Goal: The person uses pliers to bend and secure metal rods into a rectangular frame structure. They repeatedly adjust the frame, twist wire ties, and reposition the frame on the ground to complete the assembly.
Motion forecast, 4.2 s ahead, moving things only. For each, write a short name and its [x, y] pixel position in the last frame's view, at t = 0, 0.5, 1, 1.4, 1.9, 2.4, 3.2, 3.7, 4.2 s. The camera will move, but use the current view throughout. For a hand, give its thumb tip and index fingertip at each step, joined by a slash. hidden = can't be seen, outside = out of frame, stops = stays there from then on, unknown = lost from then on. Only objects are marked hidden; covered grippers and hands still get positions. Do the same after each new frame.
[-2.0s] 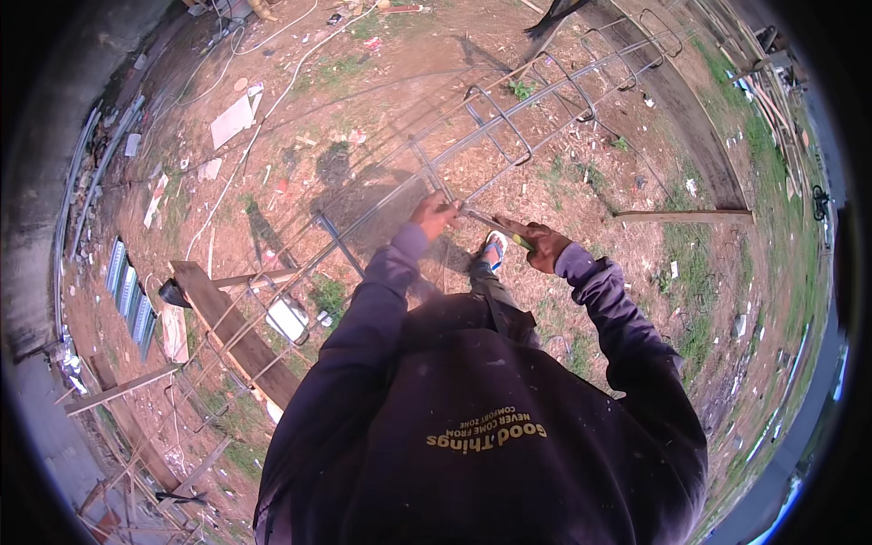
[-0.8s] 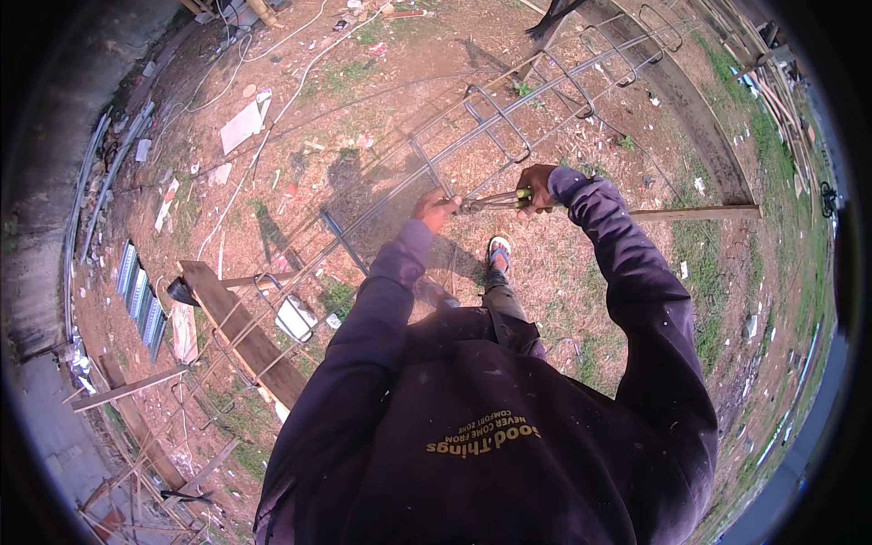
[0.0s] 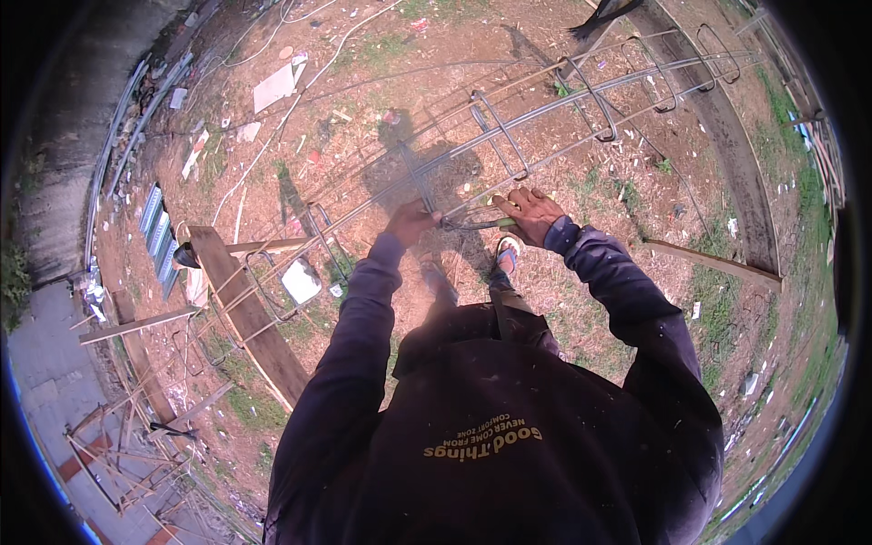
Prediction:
pliers with yellow-green handles: [493, 222] [482, 252] [486, 249] [491, 241] [493, 237] [488, 239] [487, 243] stops
right hand: [506, 230]/[497, 197] [494, 276]/[503, 255] [499, 271]/[502, 251] [508, 255]/[515, 230] [512, 272]/[513, 254] [504, 263]/[506, 233] [495, 260]/[503, 238] [485, 277]/[494, 254] [493, 255]/[503, 270]

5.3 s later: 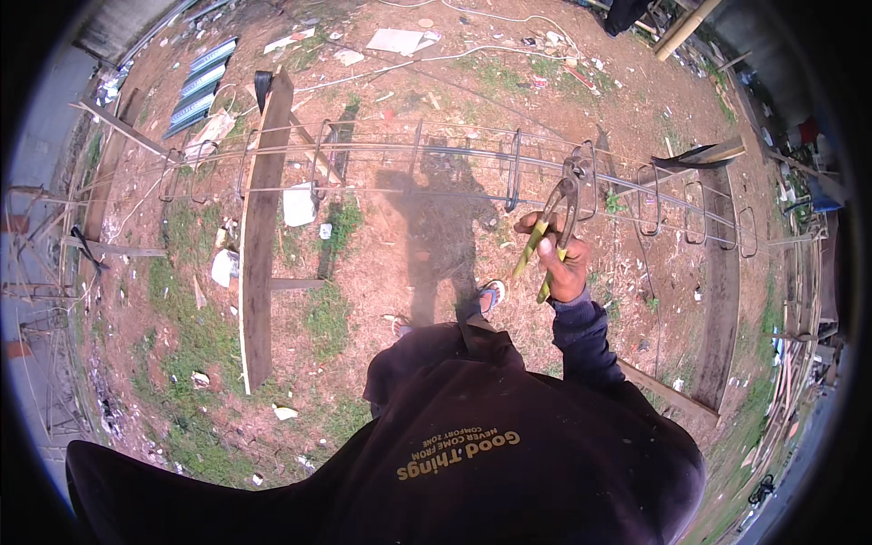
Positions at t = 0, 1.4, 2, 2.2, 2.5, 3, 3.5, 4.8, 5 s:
pliers with yellow-green handles: [556, 222] [505, 180] [494, 177] [485, 183] [478, 185] [409, 202] [490, 168] [507, 179] [519, 185]
left hand: outside [488, 230]/[479, 209] [470, 223]/[463, 206] [464, 228]/[458, 210] [444, 233]/[439, 216] [196, 188]/[189, 185] [106, 118]/[107, 105] [194, 151]/[232, 141] [118, 164]/[133, 148]
right hand: [537, 243]/[538, 260] [492, 194]/[483, 190] [484, 187]/[477, 190] [473, 193]/[467, 196] [455, 193]/[449, 196] [382, 208]/[379, 210] [465, 171]/[482, 175] [485, 173]/[500, 175] [497, 177]/[515, 181]

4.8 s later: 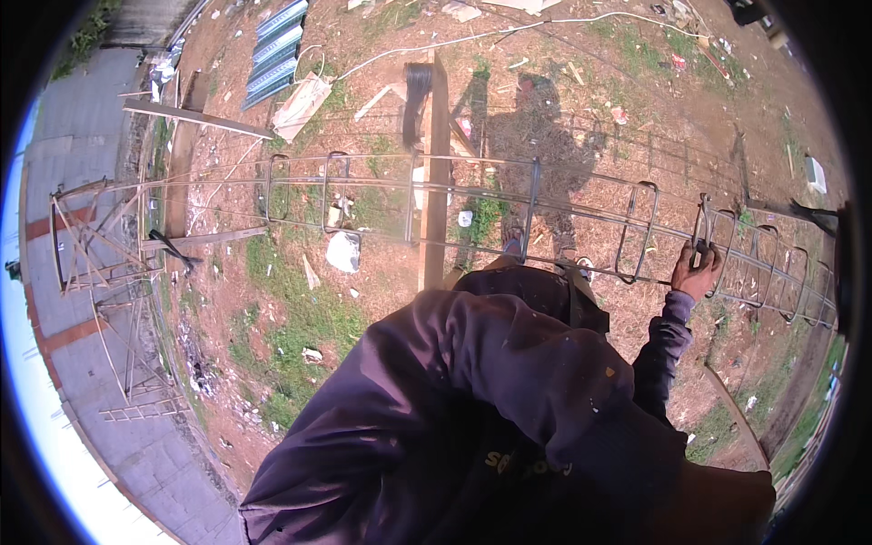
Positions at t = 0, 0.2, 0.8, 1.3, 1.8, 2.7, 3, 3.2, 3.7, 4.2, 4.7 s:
thin tie wire strand: hidden hidden hidden hidden [394, 74] outside [670, 332] [660, 332] [637, 332] [632, 338] [619, 337]
right hand: [691, 243]/[702, 246] [697, 244]/[708, 249] [702, 242]/[715, 250] [694, 247]/[705, 252] [685, 251]/[698, 253] [675, 261]/[690, 248] [698, 296]/[673, 262] [763, 266]/[755, 247] [632, 345]/[625, 354] [632, 340]/[616, 346] [628, 337]/[613, 340]

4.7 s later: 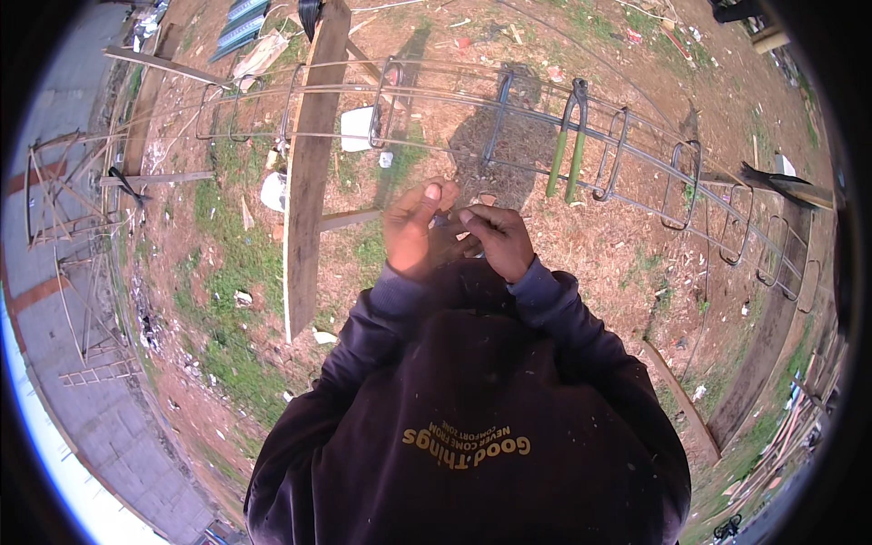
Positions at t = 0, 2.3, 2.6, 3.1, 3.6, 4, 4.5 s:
thin tie wire strand: [454, 213] [316, 176] [326, 176] [342, 167] [372, 155] stops
left hand: [432, 187]/[439, 180] [190, 106]/[193, 106] [202, 81]/[208, 80] [332, 141]/[343, 149] [366, 143]/[370, 122] [356, 145]/[365, 138] [364, 141]/[370, 136]
right hand: [465, 213]/[453, 222] [312, 182]/[320, 183] [330, 185]/[329, 170] [345, 185]/[341, 187] [374, 171]/[369, 173] [373, 171]/[364, 175] [379, 163]/[371, 167]

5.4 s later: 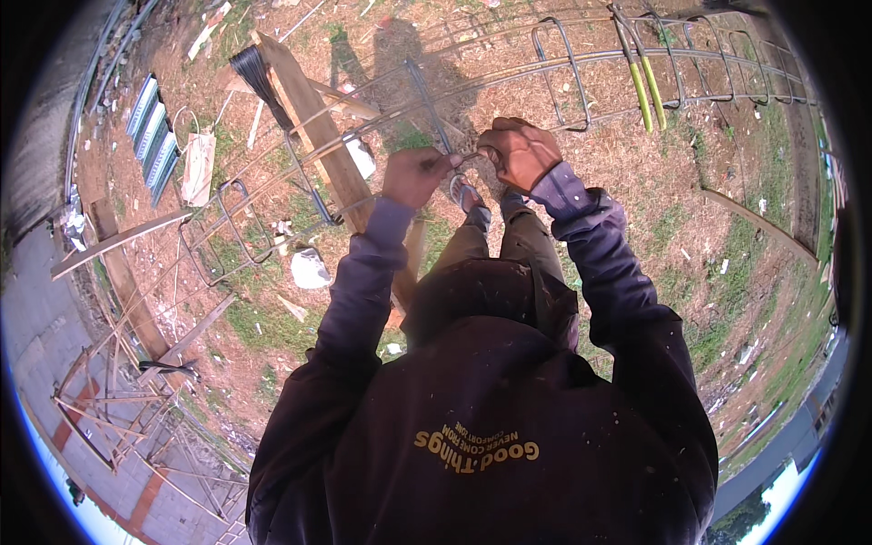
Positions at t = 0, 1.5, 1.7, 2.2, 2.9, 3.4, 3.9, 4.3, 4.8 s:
pliers with yellow-green handles: [640, 65] [640, 65] [640, 65] [583, 167] [499, 202] [510, 220] [529, 187] [520, 213] [516, 222]
thin tie wire strand: [469, 157] [455, 180] [450, 160] [449, 159] [455, 167] stops
right hand: [482, 156]/[481, 146] [465, 200]/[464, 204] [563, 132]/[574, 127] [583, 187]/[569, 160] [514, 235]/[503, 181] [511, 252]/[517, 219] [544, 213]/[546, 174] [531, 248]/[546, 213] [532, 251]/[540, 227]

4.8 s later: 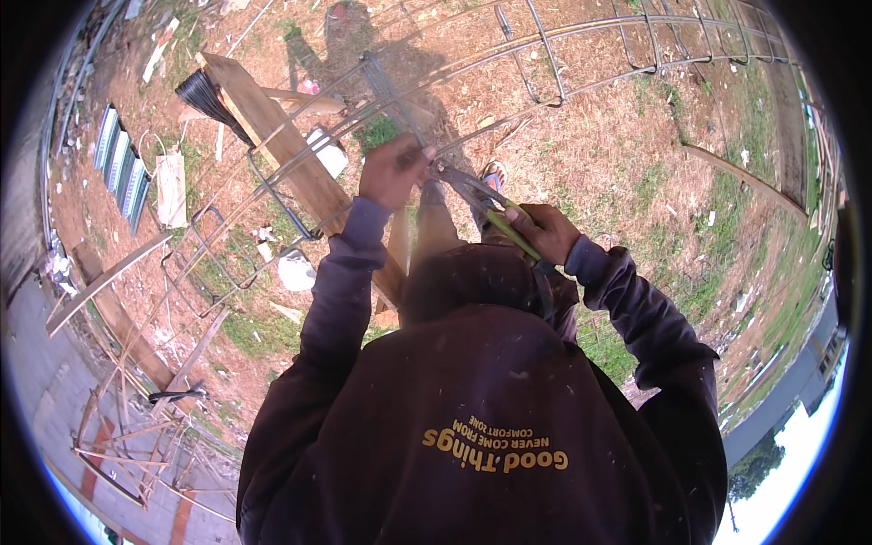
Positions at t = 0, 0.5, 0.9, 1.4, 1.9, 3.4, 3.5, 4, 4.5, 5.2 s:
pliers with yellow-green handles: [499, 211] [502, 194] [503, 202] [501, 207] [491, 214] [676, 21] [691, 18] stops
thin tie wire strand: [435, 161] [431, 162] [429, 162] [424, 160] [413, 160] hidden hidden hidden hidden hidden
left hand: [431, 151]/[421, 161] [430, 152]/[426, 157] [429, 152]/[423, 157] [423, 153]/[418, 155] [416, 154]/[408, 154] [547, 42]/[538, 40] [558, 24]/[551, 23] [617, 22]/[578, 11] outside outside
right hand: [519, 241]/[524, 213] [520, 220]/[520, 197] [515, 220]/[521, 191] [501, 230]/[510, 193] [480, 239]/[478, 205] [616, 42]/[621, 23] [605, 61]/[596, 44] [683, 39]/[679, 43] [638, 26]/[638, 26] [624, 7]/[632, 12]

